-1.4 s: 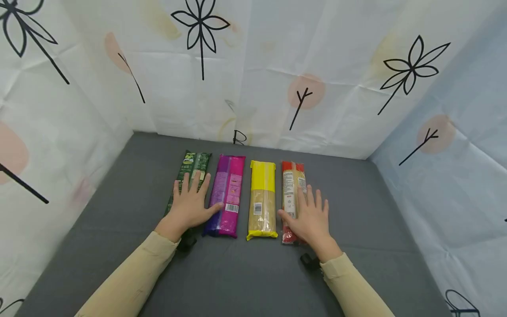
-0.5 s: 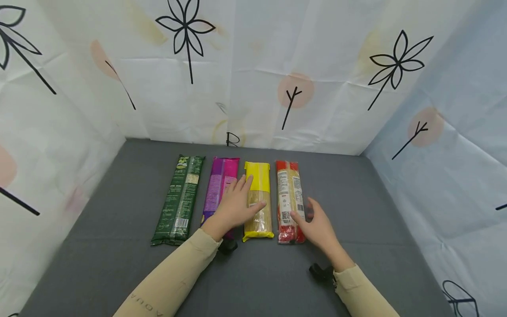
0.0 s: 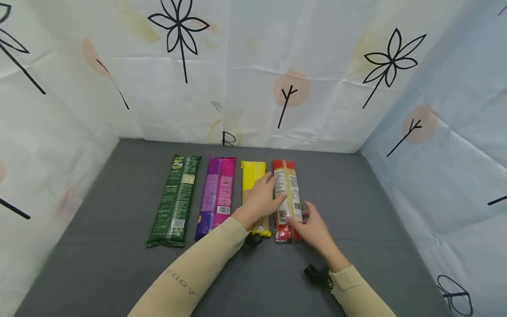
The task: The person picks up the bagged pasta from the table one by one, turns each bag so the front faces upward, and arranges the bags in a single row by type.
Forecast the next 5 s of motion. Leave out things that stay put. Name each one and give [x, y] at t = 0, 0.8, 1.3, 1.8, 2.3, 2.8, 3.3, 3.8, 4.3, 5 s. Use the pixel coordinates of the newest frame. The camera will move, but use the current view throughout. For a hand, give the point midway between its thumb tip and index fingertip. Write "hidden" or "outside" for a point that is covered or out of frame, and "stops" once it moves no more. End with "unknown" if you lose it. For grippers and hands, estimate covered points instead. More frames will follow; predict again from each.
red pasta bag: [287, 198] [287, 198] [287, 198] [286, 198] [287, 196] [286, 190] [280, 187] [280, 187] [279, 190] [283, 193]
right hand: [296, 210] [294, 212] [291, 218] [290, 215] [292, 208] [292, 205] [284, 211] [280, 213] [289, 201] [288, 204]

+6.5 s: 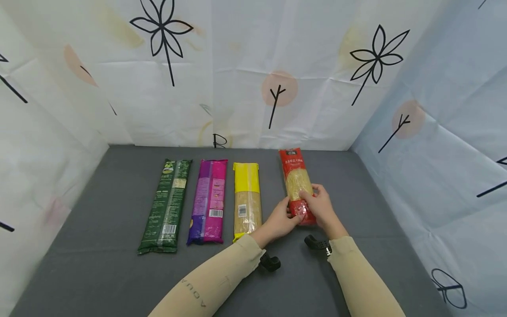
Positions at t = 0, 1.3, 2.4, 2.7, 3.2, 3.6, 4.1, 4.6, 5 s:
left hand: [298, 206] [259, 188] [240, 180] [240, 180] [241, 179] [242, 179] [238, 177] [237, 172] [239, 173]
right hand: [304, 190] [289, 188] [250, 210] [249, 211] [248, 209] [249, 208] [251, 206] [251, 203] [253, 201]

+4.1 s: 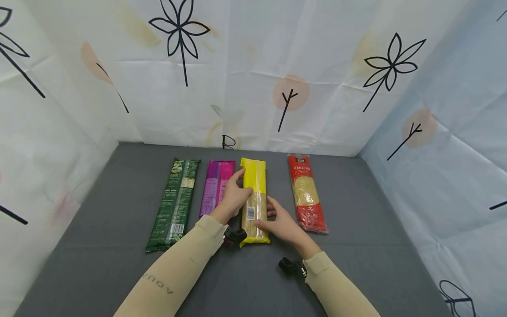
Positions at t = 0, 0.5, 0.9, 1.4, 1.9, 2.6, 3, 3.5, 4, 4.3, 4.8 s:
yellow pasta bag: [254, 200] [256, 196] [258, 197] [261, 190] [262, 182] [253, 186] [251, 188] [249, 191] [252, 195] [255, 197] [259, 193]
right hand: [259, 208] [260, 205] [262, 204] [266, 197] [268, 196] [261, 203] [257, 205] [259, 206] [266, 203] [264, 207] [269, 200]

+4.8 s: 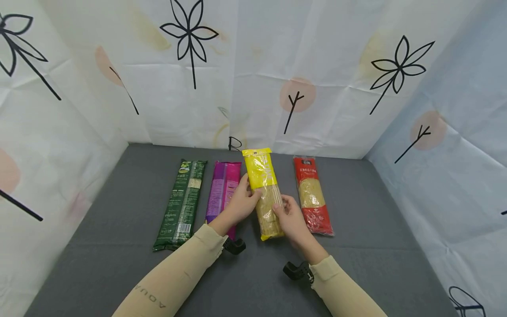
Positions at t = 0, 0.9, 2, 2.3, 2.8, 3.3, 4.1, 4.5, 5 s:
yellow pasta bag: [265, 194] [281, 192] stops
left hand: [257, 181] [276, 207] [273, 213] [267, 211] [244, 197] [222, 178] [223, 171] stops
right hand: [274, 201] [288, 197] [286, 203] [282, 199] [262, 197] [244, 203] [228, 217] [232, 222] [233, 223]

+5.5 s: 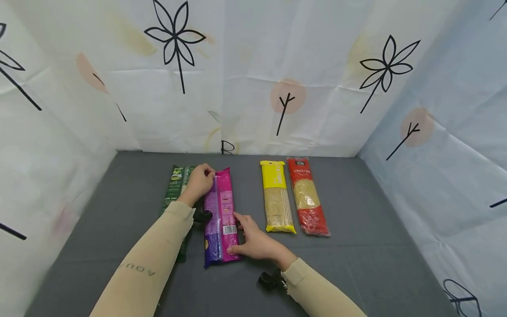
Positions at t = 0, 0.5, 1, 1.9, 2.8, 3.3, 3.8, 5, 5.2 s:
purple and pink pasta bag: [221, 214] [218, 214] [220, 211] [229, 204] [227, 193] [227, 195] [226, 195] [228, 204] [232, 201]
left hand: [212, 173] [208, 171] [206, 166] [211, 167] [205, 168] [203, 171] [203, 167] [215, 167] [219, 173]
right hand: [228, 230] [224, 226] [226, 221] [236, 211] [233, 209] [228, 212] [229, 214] [236, 215] [238, 212]

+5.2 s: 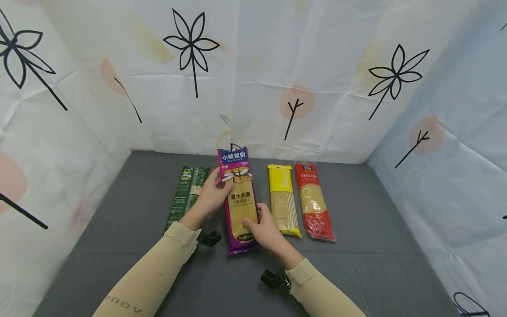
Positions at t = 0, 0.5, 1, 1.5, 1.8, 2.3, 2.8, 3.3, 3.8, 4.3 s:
left hand: [228, 173] [236, 193] [239, 194] [239, 198] [239, 201] [239, 202] [239, 202] [236, 200] [205, 182] [188, 182]
right hand: [245, 212] [250, 208] [251, 207] [257, 204] [255, 206] [254, 206] [254, 206] [253, 204] [224, 198] [211, 208]

